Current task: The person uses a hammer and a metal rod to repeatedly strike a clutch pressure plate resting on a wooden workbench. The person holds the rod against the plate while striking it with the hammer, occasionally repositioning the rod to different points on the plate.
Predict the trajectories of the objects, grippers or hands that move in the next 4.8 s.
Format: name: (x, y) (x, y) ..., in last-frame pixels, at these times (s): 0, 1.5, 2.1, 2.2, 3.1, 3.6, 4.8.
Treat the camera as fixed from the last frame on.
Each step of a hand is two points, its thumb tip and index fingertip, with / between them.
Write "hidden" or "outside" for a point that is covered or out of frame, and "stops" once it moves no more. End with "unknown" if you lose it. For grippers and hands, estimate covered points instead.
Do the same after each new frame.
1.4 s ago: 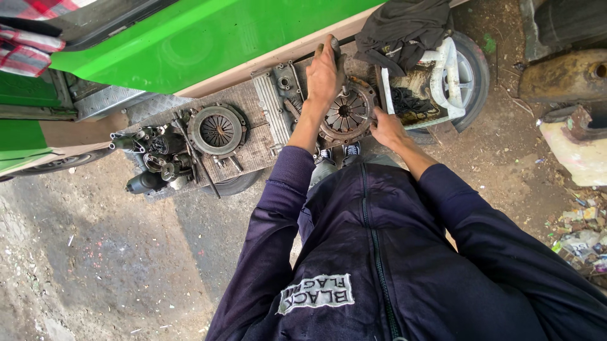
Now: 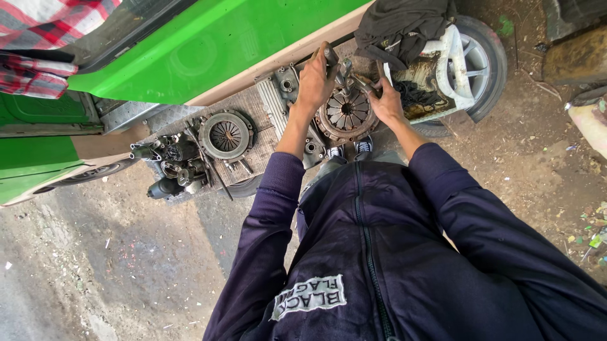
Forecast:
hammer with dark handle: (337, 66) (342, 74) (351, 66) (348, 62) (340, 60) (343, 55) (339, 66)
metal rod: (366, 87) (364, 112) (357, 103) (354, 108) (368, 102) (367, 97) (370, 97)
left hand: (337, 69)/(322, 42) (343, 69)/(329, 44) (351, 57)/(342, 28) (351, 55)/(340, 30) (347, 48)/(329, 26) (346, 50)/(327, 26) (344, 58)/(324, 37)
right hand: (368, 93)/(374, 91) (369, 117)/(374, 112) (358, 112)/(360, 100) (359, 116)/(362, 107) (374, 117)/(380, 110) (372, 110)/(377, 104) (373, 109)/(380, 101)

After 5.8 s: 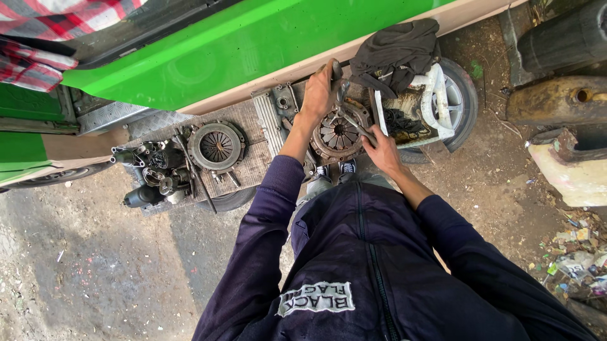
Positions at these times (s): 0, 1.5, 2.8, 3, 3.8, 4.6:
metal rod: (358, 127) (358, 129) (372, 117) (353, 131) (352, 119) (363, 119)
left hand: (342, 83)/(332, 60) (338, 87)/(332, 62) (342, 91)/(335, 62) (342, 86)/(334, 59) (335, 77)/(322, 53) (339, 80)/(322, 73)

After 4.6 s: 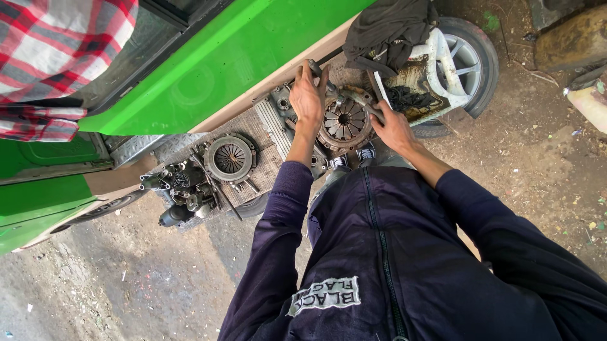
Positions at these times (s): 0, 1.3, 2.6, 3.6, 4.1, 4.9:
hammer with dark handle: (324, 79) (327, 63) (310, 74) (310, 75) (309, 77) (319, 68)
metal rod: (363, 103) (360, 103) (354, 99) (352, 95) (359, 99) (366, 98)
left hand: (328, 71)/(309, 68) (328, 50)/(306, 35) (304, 64)/(280, 53) (301, 66)/(278, 56) (302, 63)/(277, 52) (314, 55)/(293, 42)
right hand: (369, 114)/(376, 105) (365, 116)/(371, 107) (360, 110)/(364, 103) (363, 109)/(364, 102) (361, 103)/(366, 96) (368, 112)/(372, 104)

